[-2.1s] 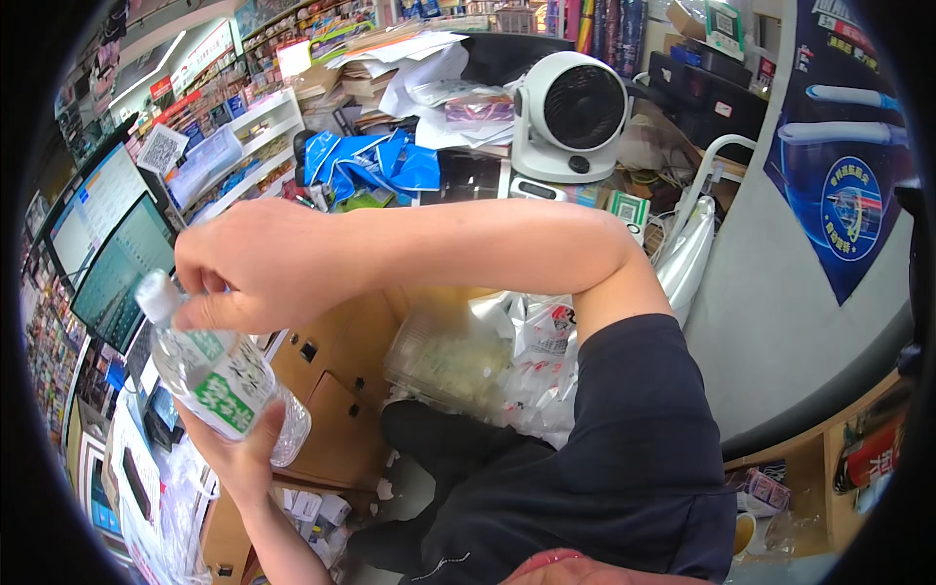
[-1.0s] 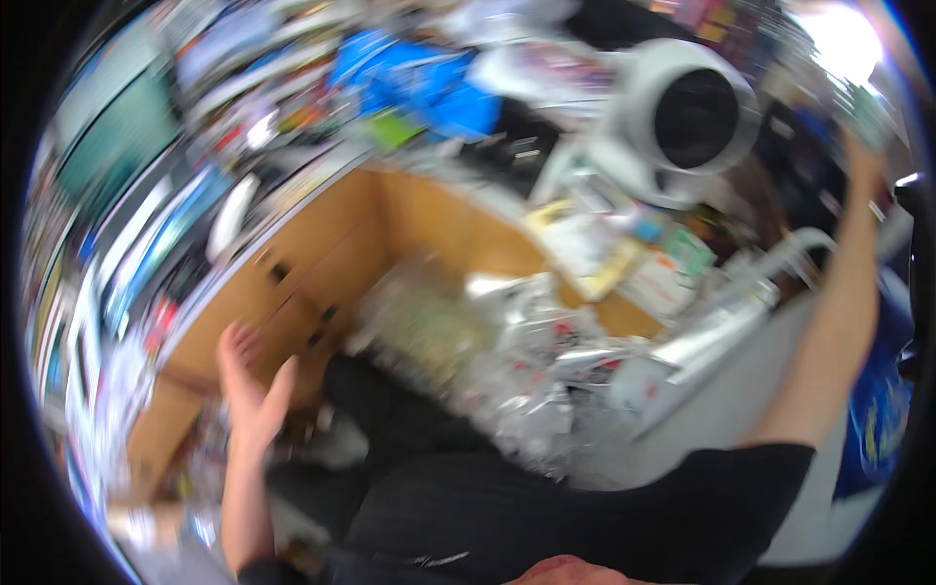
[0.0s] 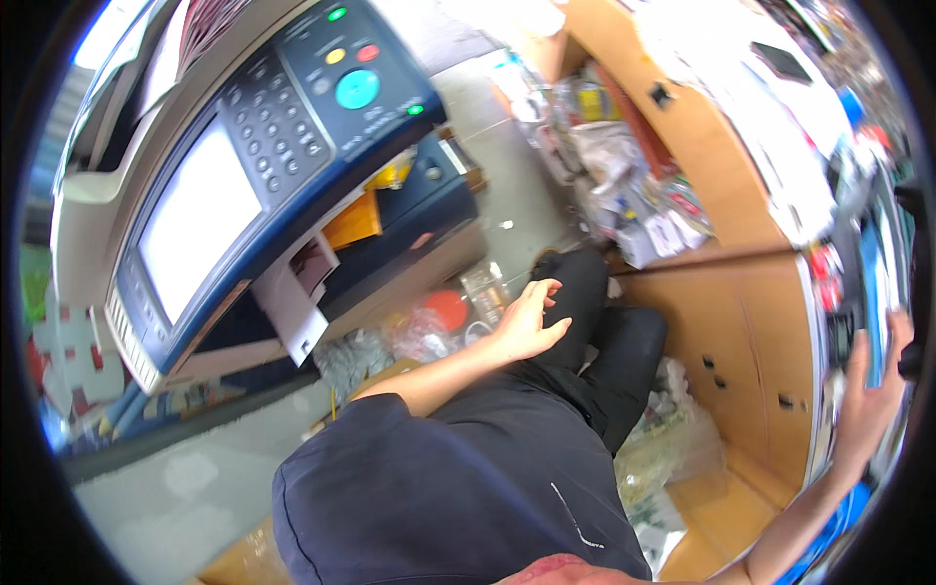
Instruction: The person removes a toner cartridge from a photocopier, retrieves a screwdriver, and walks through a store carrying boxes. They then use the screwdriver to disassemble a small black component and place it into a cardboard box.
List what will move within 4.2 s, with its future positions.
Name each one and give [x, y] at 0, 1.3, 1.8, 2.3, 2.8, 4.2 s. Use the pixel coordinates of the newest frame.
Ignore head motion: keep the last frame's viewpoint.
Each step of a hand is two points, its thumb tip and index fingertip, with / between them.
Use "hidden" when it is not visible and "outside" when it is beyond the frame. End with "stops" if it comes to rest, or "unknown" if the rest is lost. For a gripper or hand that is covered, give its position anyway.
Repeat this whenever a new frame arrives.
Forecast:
left hand: [566, 322]/[558, 284] [352, 309]/[309, 308] [354, 315]/[320, 301] [364, 297]/[322, 281] [355, 294]/[308, 281] [356, 287]/[306, 283]
right hand: [879, 336]/[900, 307] [622, 312]/[623, 295] [622, 316]/[622, 298] [622, 320]/[623, 302] [623, 322]/[623, 305] [624, 331]/[625, 317]

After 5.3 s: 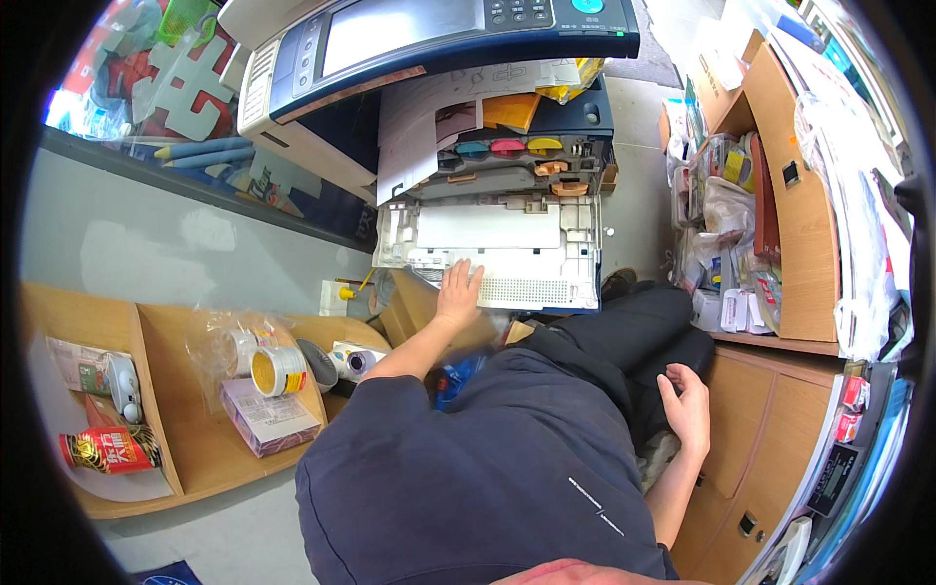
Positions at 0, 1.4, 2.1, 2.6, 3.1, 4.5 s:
gray inner flap with orange latch: [475, 181] [475, 181] [493, 180] [468, 201] [473, 206] [461, 204]
left hand: [479, 306]/[482, 267] [384, 179]/[392, 179] [452, 174]/[454, 180] [461, 200]/[458, 200] [467, 212]/[466, 210] [418, 199]/[423, 195]

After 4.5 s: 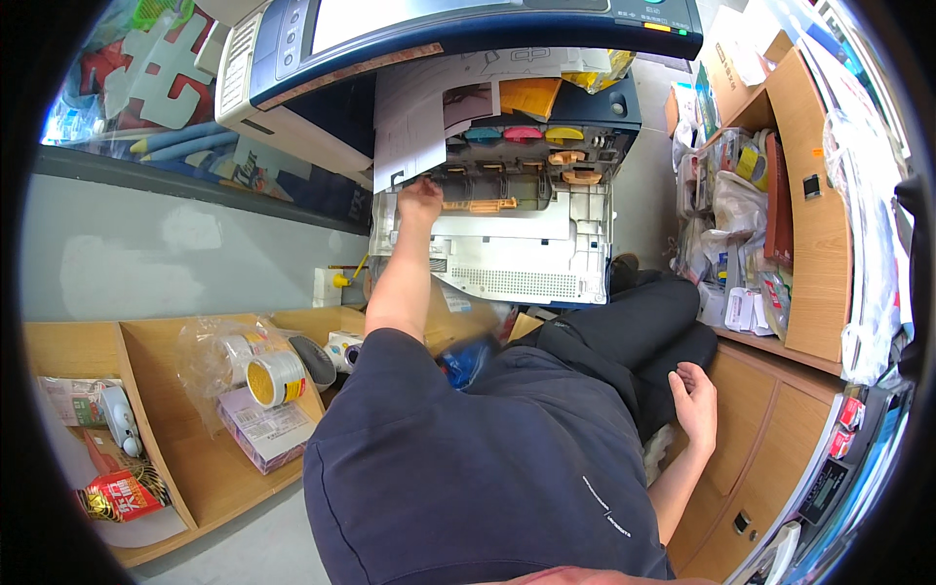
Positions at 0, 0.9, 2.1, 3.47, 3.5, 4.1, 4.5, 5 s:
long blue and black drum cartridge: hidden [417, 229] [419, 236] [461, 270] [464, 269] [504, 261] [523, 243] [564, 253]
left hand: [416, 180]/[421, 176] [401, 291]/[409, 292] [405, 206]/[418, 218] [425, 279]/[444, 306] [429, 278]/[446, 306] [464, 265]/[470, 292] [482, 250]/[490, 278] [521, 256]/[517, 285]
right hand: [674, 376]/[682, 366] [673, 372]/[678, 364] [671, 373]/[678, 364] [670, 370]/[676, 360] [671, 371]/[677, 361] [675, 380]/[681, 371] [689, 382]/[694, 374] [700, 375]/[704, 366]

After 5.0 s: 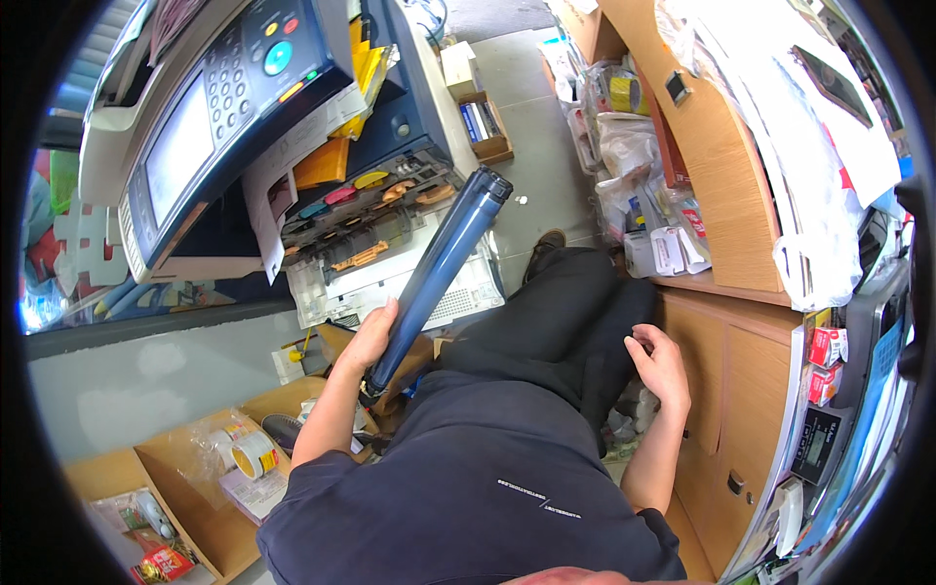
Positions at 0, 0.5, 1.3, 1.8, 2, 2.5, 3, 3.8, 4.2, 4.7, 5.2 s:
long blue and black drum cartridge: [437, 275] [467, 234] [466, 250] [505, 158] [520, 113] outside outside outside outside outside outside
left hand: [390, 297]/[409, 319] [431, 240]/[451, 273] [428, 257]/[450, 288] [473, 168]/[501, 199] [491, 113]/[527, 148] outside outside outside outside outside outside
right hand: [631, 342]/[637, 330] [636, 300]/[643, 289] [607, 309]/[613, 294] [619, 265]/[624, 252] [615, 256]/[615, 253] [813, 120]/[766, 127] outside outside outside outside outside

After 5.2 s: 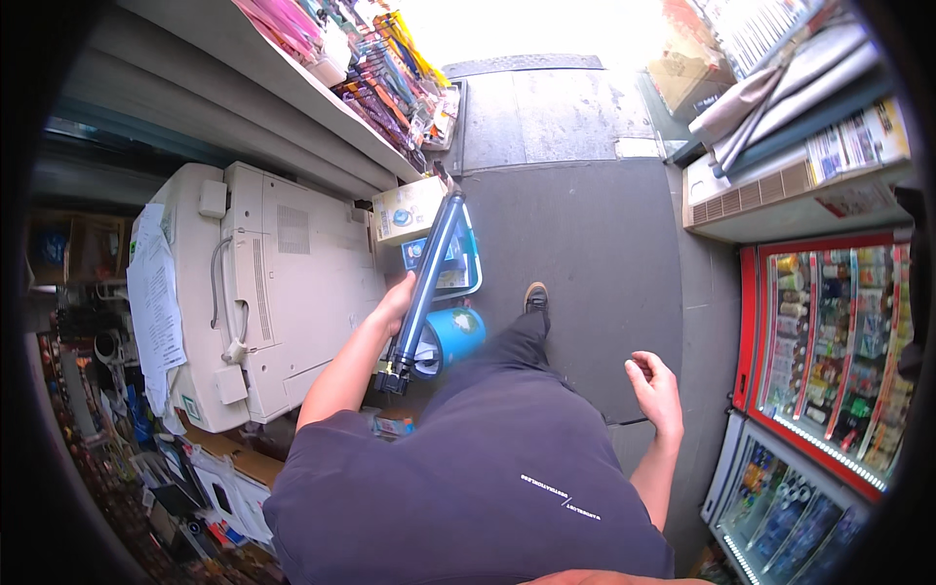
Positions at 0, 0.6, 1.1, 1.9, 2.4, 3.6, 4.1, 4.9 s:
long blue and black drum cartridge: [424, 285] [469, 294] [539, 303] [658, 233] [667, 237] [646, 241] [634, 236] [629, 245]
left hand: [412, 269]/[431, 289] [450, 297]/[479, 298] [525, 319]/[551, 308] [662, 240]/[679, 238] [678, 244]/[693, 244] [650, 249]/[671, 247] [636, 246]/[660, 240] [631, 252]/[656, 250]
right hand: [629, 365]/[635, 357] [599, 144]/[601, 143] [516, 136]/[518, 135] [444, 169]/[438, 170] [434, 183]/[425, 181] [409, 158]/[403, 155] [434, 184]/[428, 186] [431, 183]/[431, 182]

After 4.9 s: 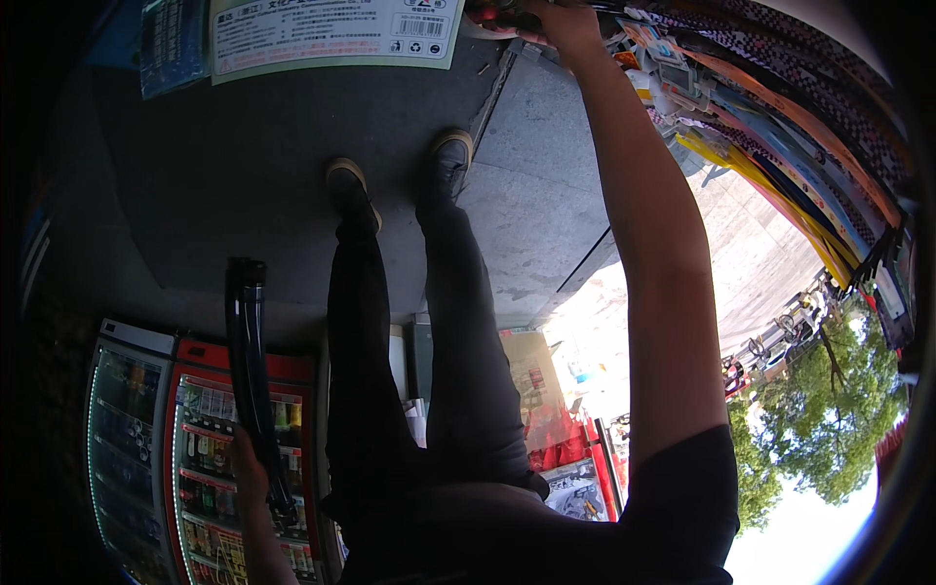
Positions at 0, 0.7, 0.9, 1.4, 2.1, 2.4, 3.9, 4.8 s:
long blue and black drum cartridge: [254, 388] [258, 389] [259, 392] [255, 385] [248, 382] [249, 382] [259, 382] [257, 457]
yellow-handled screwdriver: hidden hidden hidden hidden hidden hidden outside [743, 495]
left hand: [232, 429]/[249, 427] [237, 427]/[249, 424] [239, 426]/[247, 422] [237, 422]/[257, 422] [234, 423]/[247, 418] [229, 420]/[251, 418] [236, 422]/[251, 413] [213, 498]/[217, 465]
right hand: outside [500, 22]/[506, 16] [485, 18]/[506, 16] [484, 1]/outside [596, 31]/[596, 27] [596, 39]/[599, 33] [561, 6]/outside [813, 488]/[820, 482]

